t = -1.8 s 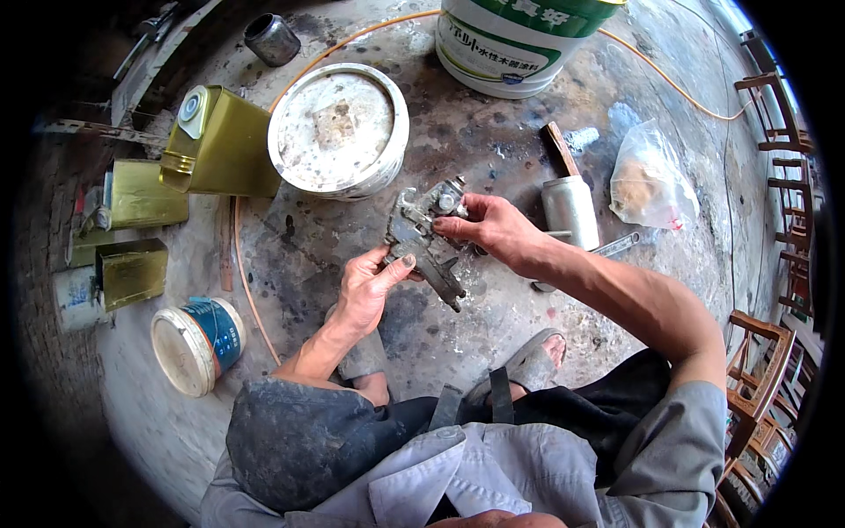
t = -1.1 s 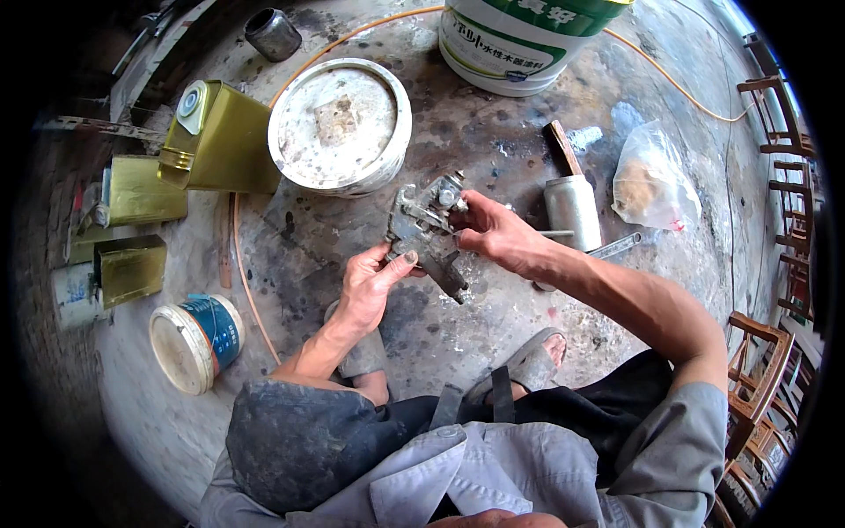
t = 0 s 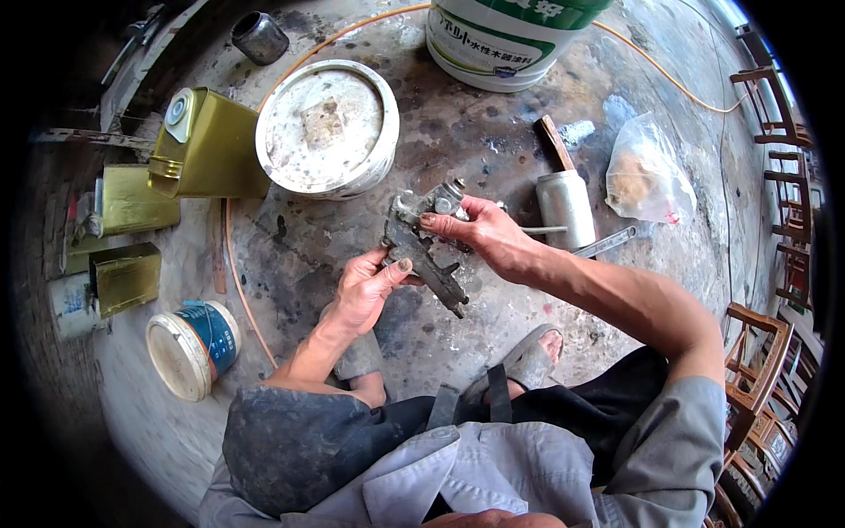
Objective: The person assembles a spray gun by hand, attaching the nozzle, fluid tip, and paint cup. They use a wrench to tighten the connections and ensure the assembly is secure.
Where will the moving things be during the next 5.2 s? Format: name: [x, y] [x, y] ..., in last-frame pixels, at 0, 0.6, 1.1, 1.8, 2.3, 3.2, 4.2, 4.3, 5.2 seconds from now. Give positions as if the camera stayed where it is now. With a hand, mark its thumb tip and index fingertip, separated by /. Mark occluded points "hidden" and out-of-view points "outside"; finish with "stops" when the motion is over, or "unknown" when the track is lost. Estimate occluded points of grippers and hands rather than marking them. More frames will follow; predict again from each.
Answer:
metal spray gun body: [420, 244] [416, 238] [414, 239] [412, 232] [406, 235] [409, 236] [427, 259] [428, 261] [402, 270]
left hand: [402, 261]/[415, 246] [399, 255]/[414, 246] [396, 252]/[410, 246] [396, 250]/[411, 238] [390, 246]/[405, 238] [390, 253]/[407, 242] [403, 273]/[423, 260] [404, 274]/[425, 262] [385, 282]/[413, 279]
right hand: [428, 222]/[422, 222] [437, 220]/[435, 227] [483, 195]/[484, 195] [445, 275]/[437, 249] [468, 241]/[474, 240] [453, 272]/[450, 287] [462, 224]/[472, 243] [463, 225]/[473, 244] [432, 235]/[429, 223]

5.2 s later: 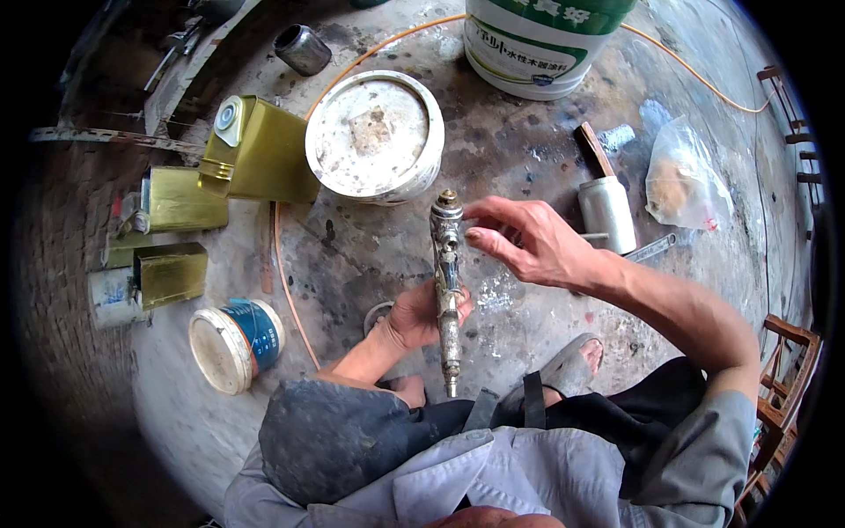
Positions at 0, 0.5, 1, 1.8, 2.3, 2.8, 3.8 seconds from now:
metal spray gun body: [446, 275] [464, 286] [434, 280] [446, 291] [419, 289] [416, 300] [480, 258]
left hand: [429, 285]/[457, 284] [442, 282]/[469, 283] [415, 279]/[444, 293] [428, 283]/[460, 283] [402, 288]/[434, 299] [403, 288]/[432, 312] [459, 266]/[474, 266]
right hand: [476, 240]/[473, 228] [461, 271]/[483, 266] [471, 248]/[474, 247] [453, 273]/[464, 288] [474, 265]/[468, 235] [437, 284]/[418, 261] [519, 221]/[518, 211]

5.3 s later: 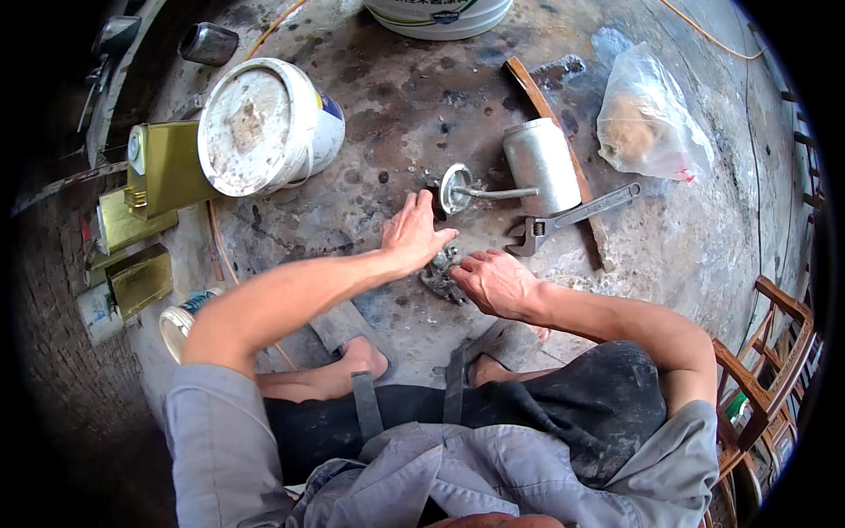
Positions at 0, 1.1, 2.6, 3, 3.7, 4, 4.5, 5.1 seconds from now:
small round metal nozzle cap: hidden [380, 230] hidden [453, 58] [442, 190] [438, 190] [443, 198] [438, 199]
left hand: [449, 228]/[427, 205] [371, 251]/[383, 207] unknown
right hand: [470, 288]/[465, 278] [404, 229]/[402, 226] [424, 247]/[417, 232] [488, 160]/[486, 107] [467, 190]/[456, 178] [463, 193]/[451, 184] [461, 196]/[457, 197] [463, 204]/[451, 194]

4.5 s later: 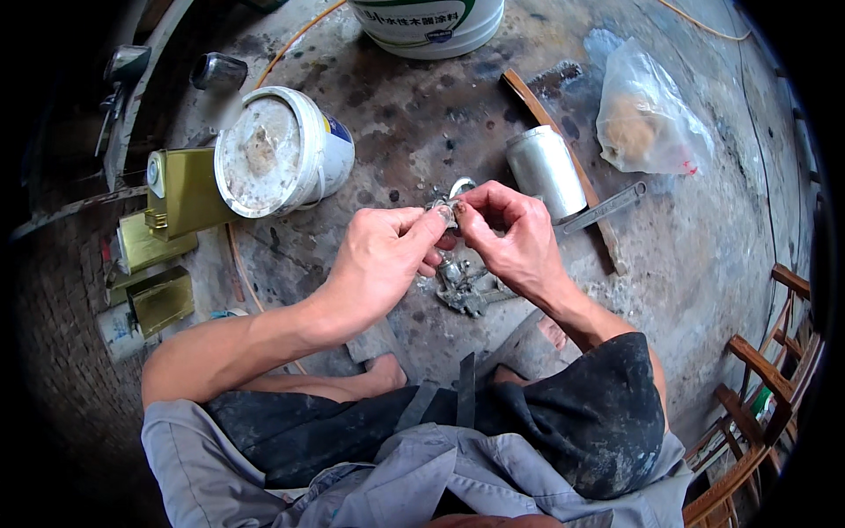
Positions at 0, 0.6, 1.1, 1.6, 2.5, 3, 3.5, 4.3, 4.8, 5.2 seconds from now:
small round metal nozzle cap: [444, 213] [440, 215] [442, 200] [448, 210] [438, 211] [441, 213] [442, 225] [668, 222] [667, 209] [660, 234]
left hand: [445, 213]/[453, 229] [427, 207]/[450, 225] [434, 215]/[448, 195] [435, 228]/[448, 194] [430, 212]/[447, 221] [435, 212]/[450, 218] [434, 226]/[446, 234] [427, 275]/[433, 266] [437, 292]/[442, 281] [427, 308]/[431, 298]
right hand: [461, 209]/[458, 212] [464, 217]/[453, 209] [466, 209]/[466, 197] [456, 226]/[439, 237] [458, 223]/[461, 220] [460, 223]/[464, 222] [460, 222]/[461, 212] [647, 222]/[660, 213] [655, 214]/[664, 206] [649, 229]/[664, 221]

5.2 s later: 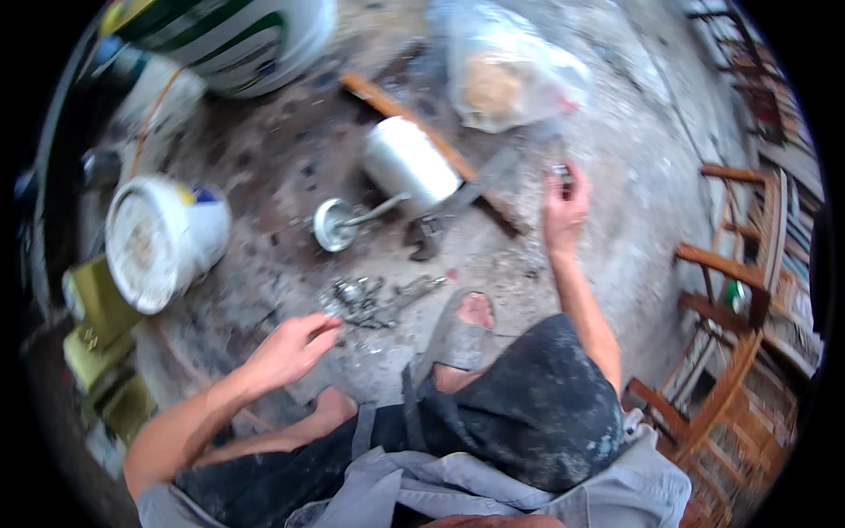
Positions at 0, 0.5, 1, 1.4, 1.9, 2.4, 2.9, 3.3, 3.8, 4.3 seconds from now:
metal spray gun body: [371, 302] [371, 302] [376, 297] [344, 321] [278, 296] [269, 300] [286, 299] [290, 313] [294, 322] [294, 326]
small round metal nozzle cap: [562, 177] [423, 292] [396, 286] [367, 279] [318, 268] [316, 252] [314, 236] [299, 246] [296, 252] [295, 279]
left hand: [336, 335]/[341, 323] [287, 361]/[289, 349] [303, 346]/[307, 336] [321, 314]/[340, 311] [285, 314]/[275, 287] [280, 320]/[265, 293] [282, 318]/[273, 290] [278, 317]/[279, 292] [282, 323]/[285, 296] [292, 332]/[292, 303]
right hand: [548, 176]/[564, 162] [426, 299]/[419, 280] [412, 306]/[406, 297] [380, 345]/[383, 320] [312, 270]/[316, 278] [279, 278]/[293, 271] [300, 232]/[302, 242] [291, 251]/[304, 251] [300, 258]/[292, 248] [304, 292]/[288, 270]

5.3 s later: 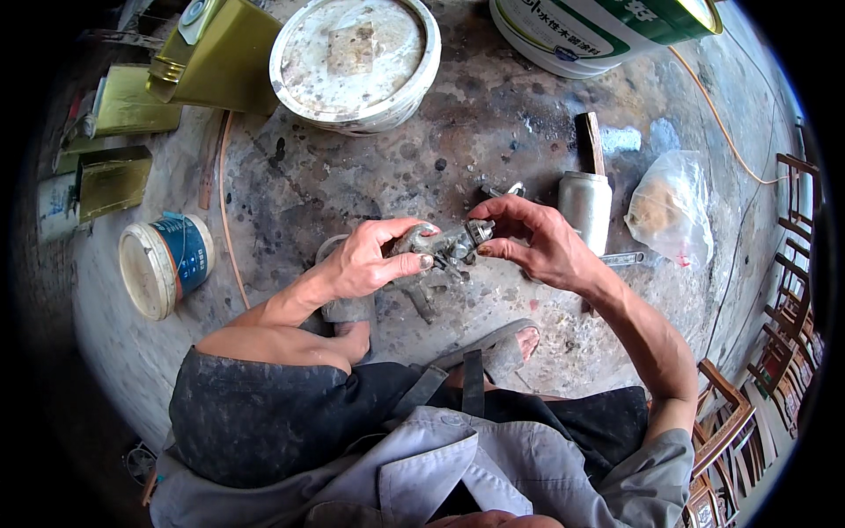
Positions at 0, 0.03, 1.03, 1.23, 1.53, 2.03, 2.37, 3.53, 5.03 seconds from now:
metal spray gun body: [433, 256] [433, 256] [432, 252] [472, 238] [441, 252] [435, 254] [428, 259] [433, 258] [435, 265]
small round metal nozzle cap: [479, 232] [479, 232] [481, 226] [501, 222] [495, 227] [484, 233] [479, 239] [484, 239] [485, 253]
left hand: [427, 264]/[436, 237] [428, 263]/[436, 237] [429, 267]/[442, 240] [441, 261]/[457, 235] [437, 263]/[449, 238] [426, 269]/[439, 240] [423, 273]/[435, 246] [427, 276]/[438, 246] [430, 282]/[443, 251]
right hand: [484, 252]/[475, 217] [485, 251]/[475, 216] [484, 244]/[484, 219] [498, 231]/[499, 227] [489, 241]/[493, 219] [481, 257]/[480, 217] [477, 263]/[476, 221] [477, 256]/[483, 226] [474, 271]/[478, 238]

